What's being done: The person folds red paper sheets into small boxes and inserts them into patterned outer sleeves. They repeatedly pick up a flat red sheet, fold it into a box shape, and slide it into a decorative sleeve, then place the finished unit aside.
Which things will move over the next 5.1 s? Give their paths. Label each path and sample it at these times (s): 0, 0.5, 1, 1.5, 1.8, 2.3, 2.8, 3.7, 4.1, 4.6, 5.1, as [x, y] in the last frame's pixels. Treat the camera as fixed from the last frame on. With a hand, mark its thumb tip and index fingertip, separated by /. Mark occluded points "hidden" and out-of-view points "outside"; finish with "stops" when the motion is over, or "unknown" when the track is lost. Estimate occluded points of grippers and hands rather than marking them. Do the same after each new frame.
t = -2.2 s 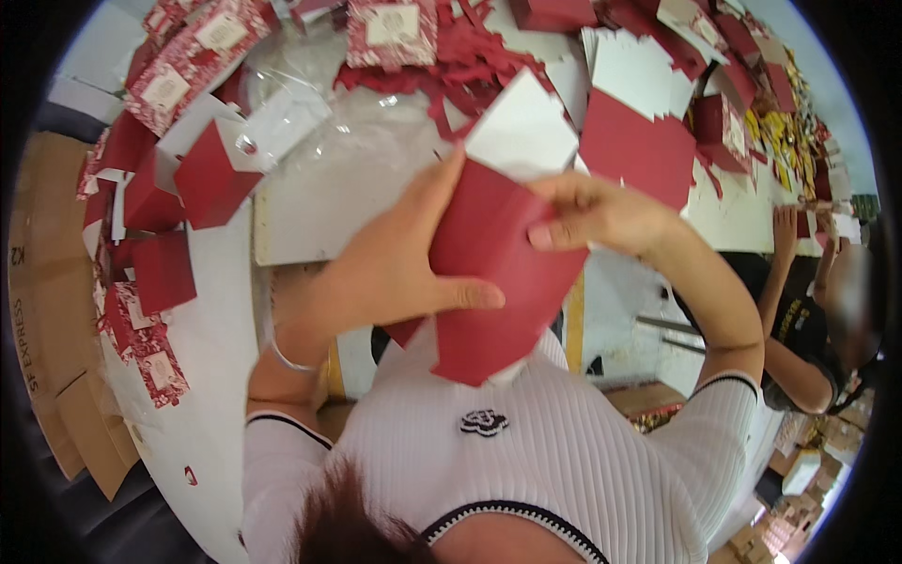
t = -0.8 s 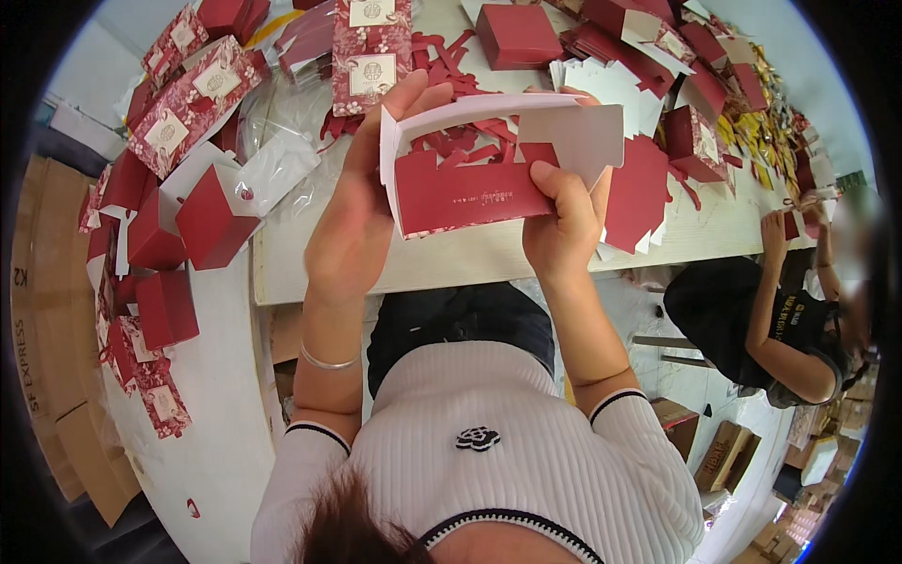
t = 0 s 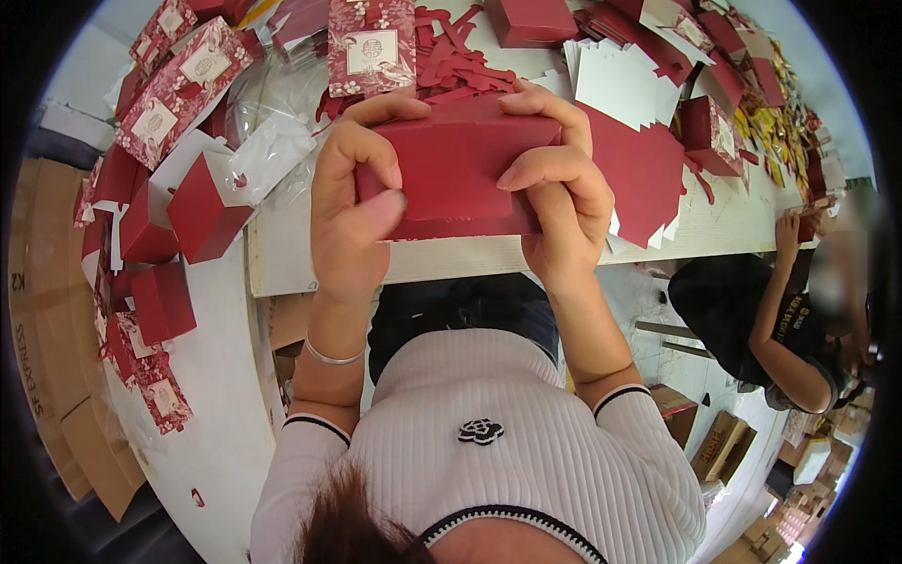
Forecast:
red floral gift box: [462, 172] [464, 161] [413, 203] [500, 158] [419, 186] [400, 176] [429, 128] [423, 158] stops
red ribbon handle: hidden hidden hidden hidden [225, 310] [225, 310] [225, 310] [419, 238] [467, 227] [487, 200] [462, 205]
left hand: [406, 187]/[388, 160] [422, 185]/[418, 152] [389, 247]/[353, 142] [380, 188]/[331, 125] [369, 195]/[388, 178] [416, 210]/[421, 196] [427, 167]/[441, 169] [411, 216]/[439, 217] [428, 186]/[426, 174] [453, 216]/[454, 183] [434, 191]/[439, 165]
right hand: [520, 178]/[501, 167] [502, 180]/[507, 134] [535, 259]/[534, 206] [526, 144]/[528, 102] [493, 205]/[462, 196] [450, 218]/[424, 183] [241, 289]/[221, 292] [428, 218]/[410, 220] [506, 232]/[483, 238] [554, 167]/[526, 177] [478, 212]/[471, 210]

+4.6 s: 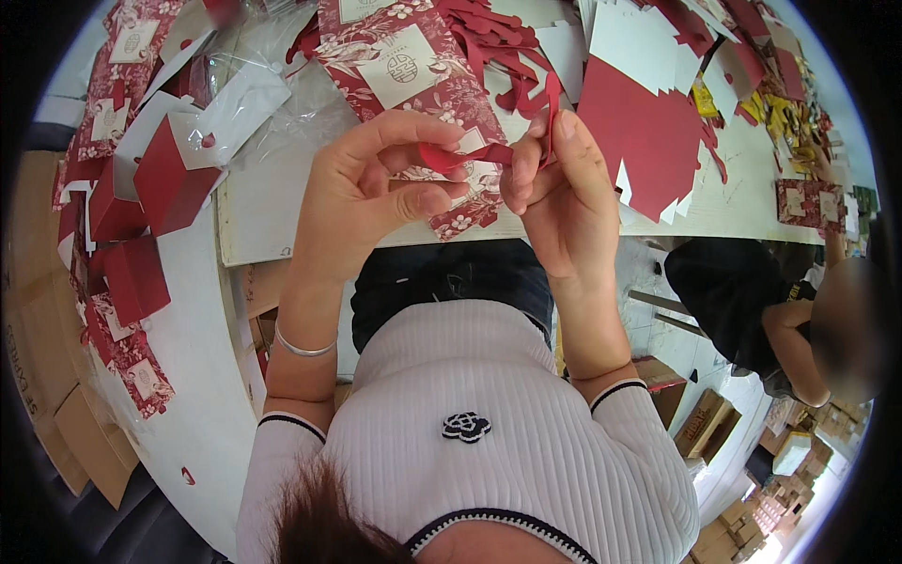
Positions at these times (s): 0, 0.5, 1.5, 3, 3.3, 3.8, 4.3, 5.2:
red floral gift box: [416, 99] [416, 99] [416, 99] [417, 141] [417, 141] [416, 135] [409, 134] [416, 120]
red ribbon handle: [490, 154] [457, 159] [479, 163] [417, 120] [416, 110] [416, 114] [420, 120] [448, 70]
left hand: [445, 173]/[448, 132] [422, 141]/[430, 110] [434, 203]/[420, 185] [409, 156]/[424, 137] [407, 158]/[423, 135] [403, 150]/[419, 128] [407, 140]/[415, 145] [359, 147]/[360, 107]
right hand: [573, 121]/[538, 130] [477, 168]/[468, 166] [498, 171]/[491, 160] [450, 118]/[441, 110] [455, 107]/[444, 99] [455, 113]/[444, 107] [445, 125]/[433, 111] [443, 92]/[403, 68]

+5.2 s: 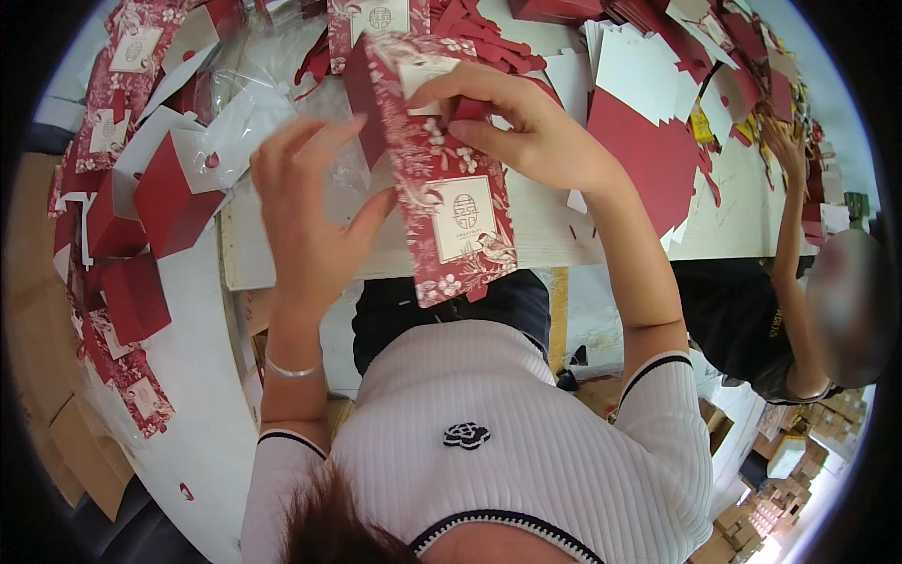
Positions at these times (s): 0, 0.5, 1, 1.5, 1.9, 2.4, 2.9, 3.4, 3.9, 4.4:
red floral gift box: [434, 162] [439, 67] hidden hidden hidden hidden hidden hidden hidden hidden
red ribbon handle: [465, 110] [393, 36] hidden hidden hidden hidden hidden hidden hidden hidden
red floral gift box: [378, 17] [378, 17] [378, 17] [378, 17] outside outside hidden hidden hidden hidden
red floral gift box: [644, 148] [644, 148] [644, 148] [644, 148] [644, 148] [644, 148] [644, 148] [625, 169] [645, 134] [466, 35]
flat red box blank: hidden hidden hidden hidden hidden hidden hidden hidden [643, 227] [584, 198]
left hand: [370, 180]/[372, 140] [330, 31]/[344, 27] [433, 105]/[444, 79] [411, 105]/[383, 75] [371, 3]/outside outside [379, 27]/outside [426, 161]/[446, 113] [635, 185]/[581, 45] [442, 12]/outside
right hand: [455, 127]/[417, 103] [677, 203]/outside [786, 63]/[770, 53] [603, 92]/[621, 53] [607, 78]/[626, 55] [592, 77]/[659, 12] unknown

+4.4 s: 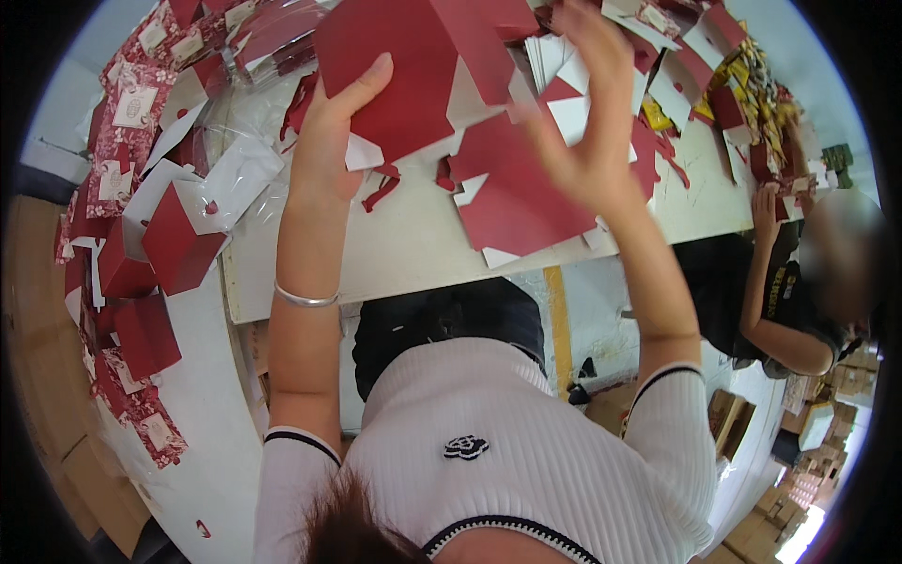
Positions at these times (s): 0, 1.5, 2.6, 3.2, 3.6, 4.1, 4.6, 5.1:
red floral gift box: [402, 78] [422, 120] [413, 145] [426, 134] [380, 180] [484, 138] [344, 180] [322, 212]
left hand: [385, 61]/[379, 45] [373, 124]/[280, 42] [378, 161]/[348, 97] [353, 154]/[351, 80] [339, 201]/[310, 99] [340, 292]/[385, 158] [346, 225]/[349, 186] [308, 231]/[313, 216]
right hand: [516, 99]/[556, 20] [481, 130]/[527, 1] [490, 138]/[461, 105] [516, 109]/[503, 42] [510, 252]/[493, 196] [545, 103]/[541, 84] [437, 212]/[390, 191] [463, 161]/[445, 128]

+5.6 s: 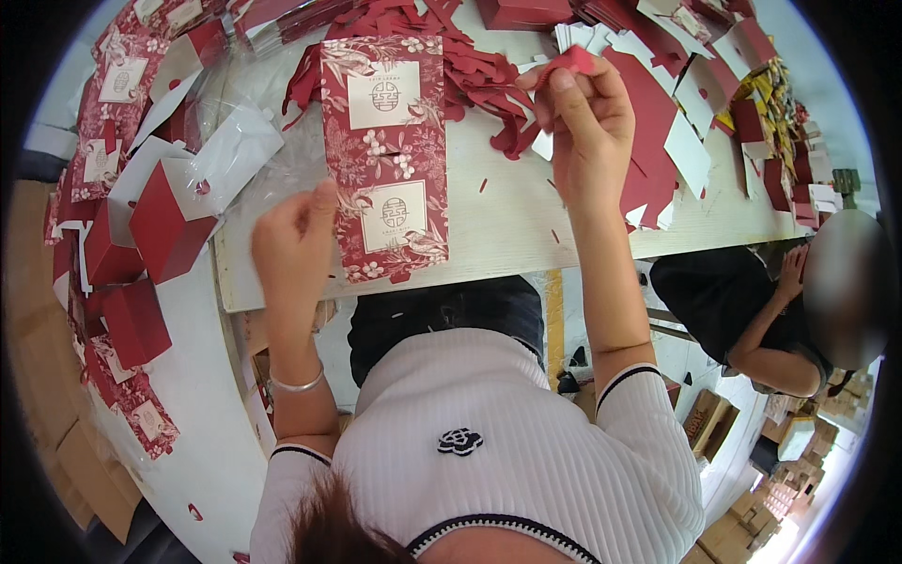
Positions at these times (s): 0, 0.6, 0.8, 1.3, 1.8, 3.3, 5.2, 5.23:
red floral gift box: [385, 158] [385, 145] [385, 145] [385, 145] [385, 145] [419, 139] [435, 143] [447, 137]
red ribbon handle: [567, 65] [478, 177] [482, 188] [496, 176] [479, 172] [416, 114] [474, 146] [480, 138]
left hand: [331, 188]/[320, 214] [432, 226]/[434, 196] [399, 216]/[395, 185] [416, 173]/[426, 156] [465, 175]/[474, 150] [397, 170]/[407, 182] [419, 189]/[401, 157] [421, 177]/[397, 139]
right hand: [558, 74]/[554, 66] [560, 126]/[554, 111] [603, 145]/[585, 94] [638, 150]/[656, 109] [494, 168]/[495, 96] [421, 121]/[424, 110] [491, 146]/[469, 126] [496, 138]/[470, 116]

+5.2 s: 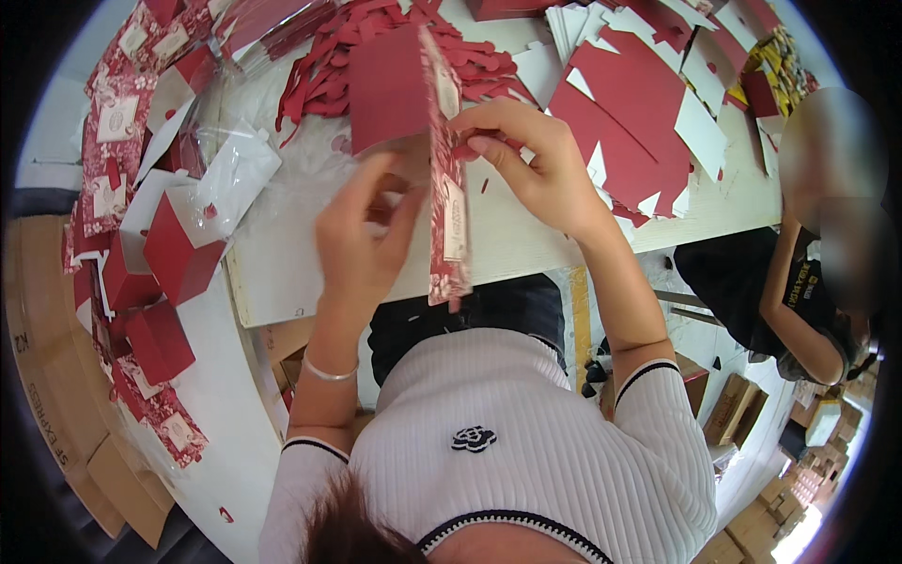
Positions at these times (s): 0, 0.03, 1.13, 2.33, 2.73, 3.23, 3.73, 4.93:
red floral gift box: [641, 99] [641, 99] [641, 99] [613, 88] [632, 84] [658, 259] [461, 276] [468, 228]
left hand: [416, 195]/[396, 164] [413, 184]/[385, 148] [383, 129]/[391, 107] [607, 211]/[601, 145] [606, 205]/[605, 142] [480, 111]/[485, 83] [385, 261]/[383, 203] [396, 258]/[427, 194]
right hand: [484, 145]/[457, 126] [487, 136]/[455, 117] [689, 23]/[682, 13] [615, 24]/[629, 30] [667, 13]/[669, 37] [484, 40]/[553, 24] [468, 318]/[485, 226] [533, 231]/[551, 175]

